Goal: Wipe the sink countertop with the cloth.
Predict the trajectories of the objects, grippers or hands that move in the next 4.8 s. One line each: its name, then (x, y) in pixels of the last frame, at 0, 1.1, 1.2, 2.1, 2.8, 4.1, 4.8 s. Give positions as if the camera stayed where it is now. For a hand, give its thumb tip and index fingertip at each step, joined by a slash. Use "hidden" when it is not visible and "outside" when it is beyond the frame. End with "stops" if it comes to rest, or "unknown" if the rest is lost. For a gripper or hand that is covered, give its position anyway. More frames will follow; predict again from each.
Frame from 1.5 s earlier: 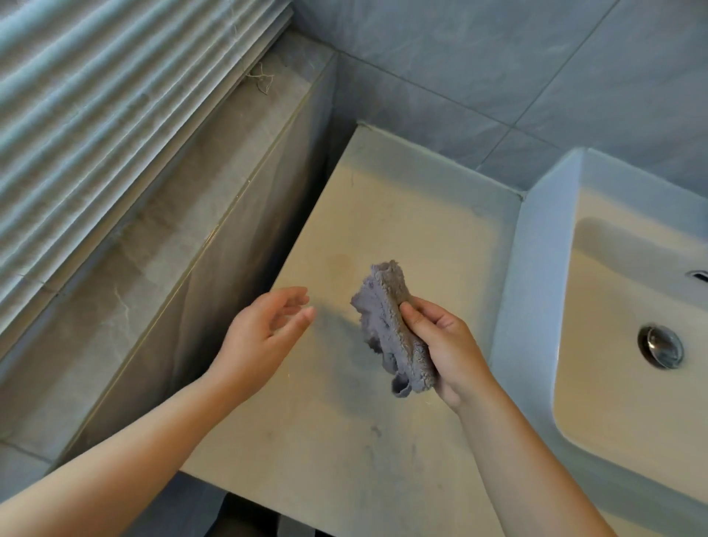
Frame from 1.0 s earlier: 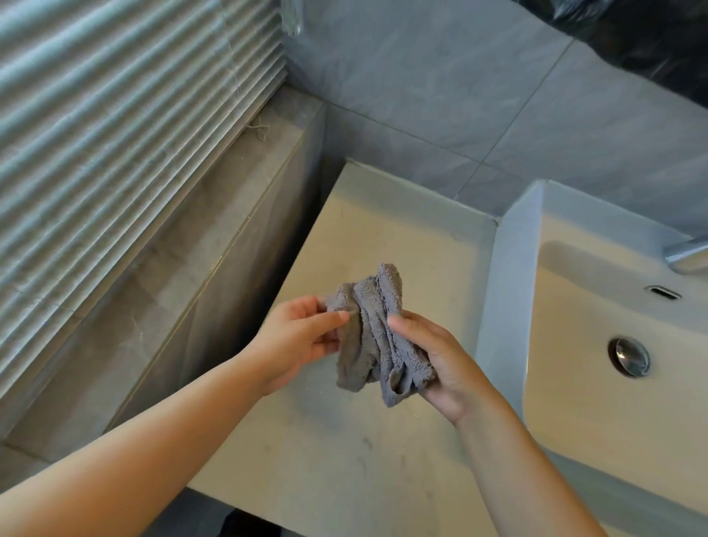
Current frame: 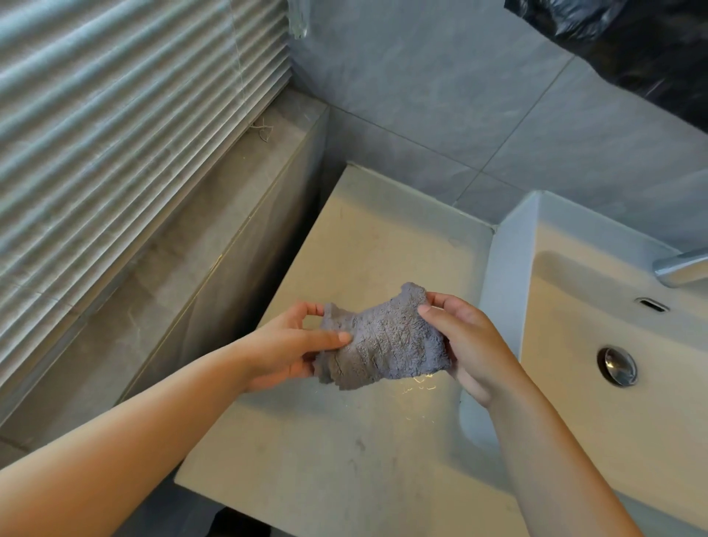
gray cloth: (383, 339) (384, 296) (381, 294) (411, 322) (454, 309) (445, 361) (401, 359)
left hand: (345, 340)/(338, 318) (357, 316)/(361, 263) (354, 309)/(360, 260) (387, 320)/(387, 312) (347, 302)/(357, 292) (308, 340)/(313, 326) (283, 353)/(275, 314)
right hand: (416, 309)/(409, 298) (414, 313)/(414, 262) (412, 313)/(412, 271) (445, 300)/(423, 299) (458, 300)/(453, 293) (438, 355)/(445, 364) (394, 366)/(400, 348)

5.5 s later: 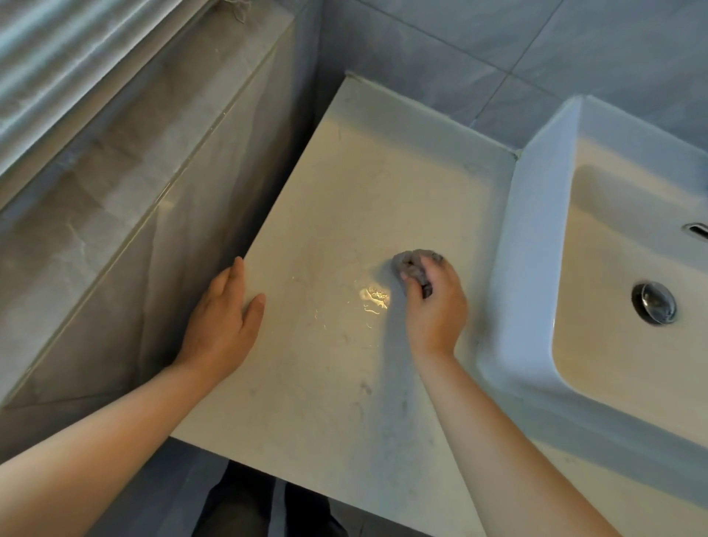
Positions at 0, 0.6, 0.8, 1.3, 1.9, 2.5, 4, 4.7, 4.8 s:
gray cloth: (416, 270) (418, 224) (373, 249) (391, 270) (330, 311) (345, 321) (369, 339) (411, 257) (391, 250)
left hand: (261, 294)/(234, 256) (258, 293)/(234, 254) (258, 293)/(234, 254) (243, 311)/(224, 275) (290, 293)/(300, 297) (317, 305)/(316, 296) (337, 315)/(359, 346) (226, 327)/(225, 304) (217, 327)/(211, 303)
right hand: (409, 278)/(414, 259) (409, 228)/(416, 216) (357, 254)/(368, 243) (388, 248)/(403, 275) (363, 310)/(360, 312) (374, 297)/(366, 306) (364, 357)/(381, 326) (399, 260)/(406, 242) (383, 255)/(387, 242)

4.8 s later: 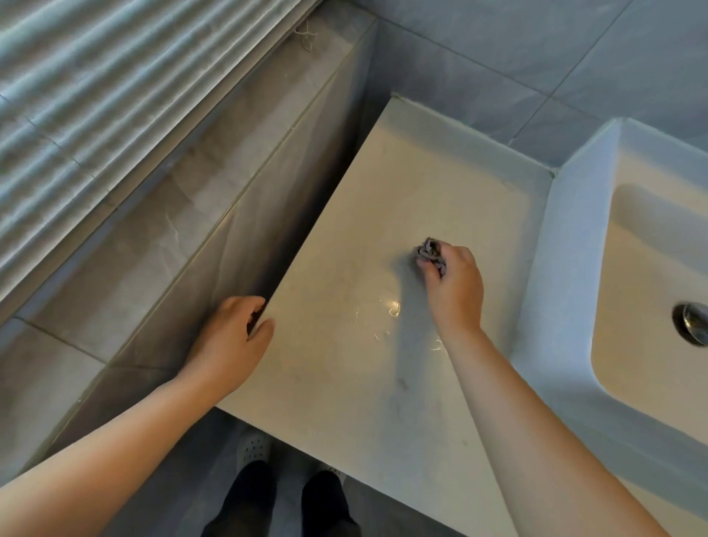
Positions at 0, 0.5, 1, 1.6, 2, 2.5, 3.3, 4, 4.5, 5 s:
gray cloth: (430, 256) (361, 298) (355, 251) (335, 205) (287, 294) (373, 261) (401, 290) (457, 288) (449, 363) (484, 325)
left hand: (271, 316)/(265, 295) (254, 321)/(263, 318) (255, 323)/(261, 314) (256, 324)/(263, 316) (255, 325)/(262, 318) (256, 324)/(263, 316) (257, 325)/(262, 315) (331, 375)/(329, 343) (336, 387)/(327, 350) (337, 388)/(328, 350)
right hand: (423, 260)/(426, 248) (352, 296)/(353, 292) (353, 255)/(357, 244) (332, 203)/(333, 195) (282, 290)/(277, 283) (371, 266)/(371, 253) (398, 299)/(398, 282) (452, 295)/(452, 280) (443, 364)/(444, 354) (486, 334)/(490, 317)

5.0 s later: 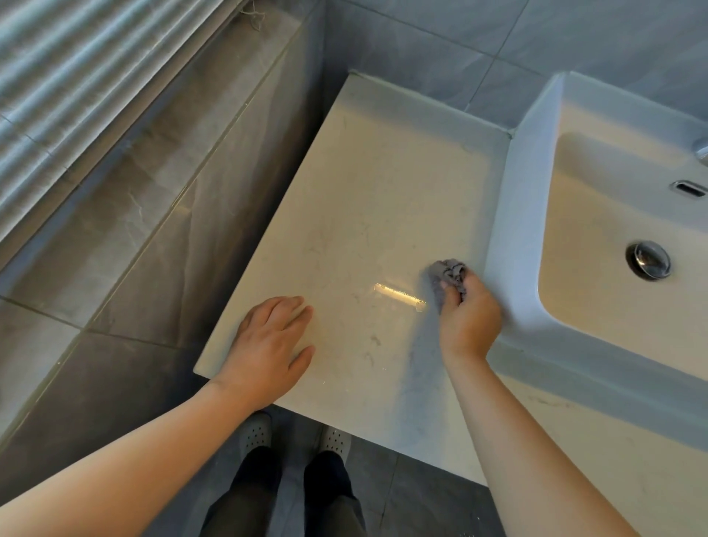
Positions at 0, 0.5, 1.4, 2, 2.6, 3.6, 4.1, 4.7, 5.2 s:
gray cloth: (448, 278) (471, 304) (455, 305) (390, 417) (404, 389) (341, 377) (426, 303) (319, 374) (337, 336)
left hand: (311, 345)/(303, 315) (313, 349)/(301, 319) (325, 349)/(304, 314) (308, 391)/(300, 352) (274, 424)/(267, 372) (259, 422)/(267, 368) (256, 425)/(267, 367) (199, 423)/(196, 383) (224, 404)/(226, 367)
right hand: (450, 285)/(454, 270) (474, 310)/(480, 287) (459, 305)/(462, 286) (392, 420)/(389, 395) (401, 401)/(407, 378) (336, 386)/(343, 360) (420, 306)/(427, 289) (313, 361)/(317, 353) (318, 347)/(358, 307)

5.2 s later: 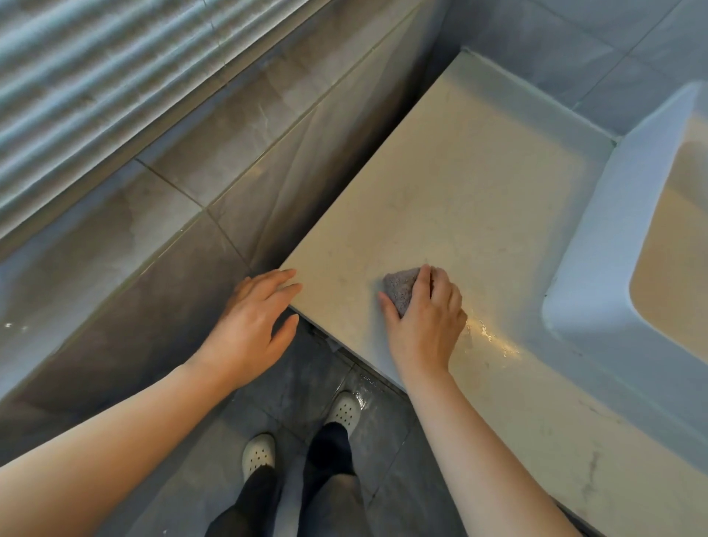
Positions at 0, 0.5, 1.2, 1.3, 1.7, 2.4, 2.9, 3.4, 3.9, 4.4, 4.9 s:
gray cloth: (403, 289) (369, 308) (513, 337) (453, 341) (500, 341) (393, 274) (270, 283) (312, 323) (430, 287) (564, 405) (578, 521)
left hand: (296, 315)/(298, 288) (291, 314)/(291, 287) (314, 335)/(315, 298) (304, 336)/(309, 298) (288, 331)/(290, 292) (246, 338)/(245, 300) (230, 347)/(225, 317) (235, 341)/(231, 310) (344, 294)/(344, 260) (463, 323)/(467, 295) (486, 370)/(497, 344)
right hand: (383, 294)/(429, 267) (355, 318)/(370, 295) (498, 347)/(518, 334) (440, 352)/(459, 335) (510, 333)/(529, 324) (402, 257)/(422, 243) (265, 271)/(271, 248) (310, 328)/(312, 296) (421, 296)/(443, 271) (557, 403)/(588, 398) (594, 515)/(622, 522)

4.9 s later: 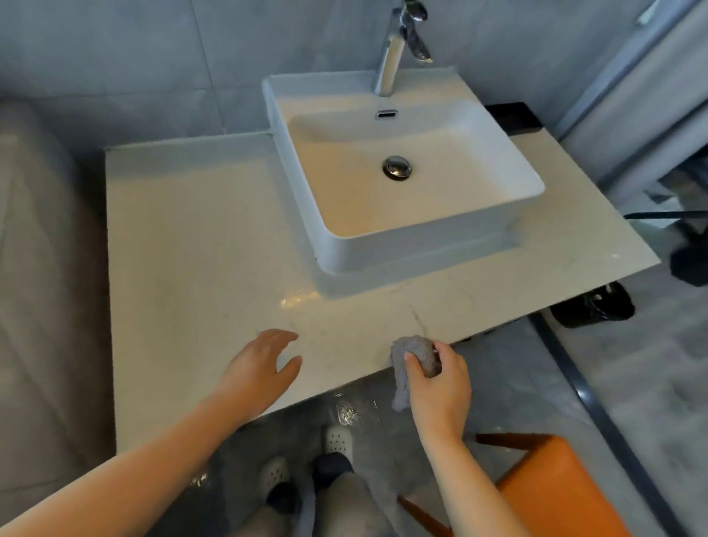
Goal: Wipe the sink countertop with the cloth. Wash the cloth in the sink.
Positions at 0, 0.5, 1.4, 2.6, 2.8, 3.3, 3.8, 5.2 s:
gray cloth: (412, 363) (268, 285) (404, 304) (410, 117) (400, 120) (394, 121) (407, 120) (427, 117)
left hand: (302, 350)/(300, 325) (216, 338)/(209, 317) (304, 298)/(305, 276) (413, 90)/(399, 110) (394, 95)/(388, 104) (389, 96)/(380, 104) (398, 93)/(393, 104) (418, 81)/(417, 93)
right hand: (412, 353)/(425, 340) (263, 290)/(274, 268) (408, 289)/(419, 274) (452, 84)/(448, 79) (450, 34)/(442, 37) (417, 1)/(418, 6) (439, 101)/(435, 100) (427, 92)/(422, 87)

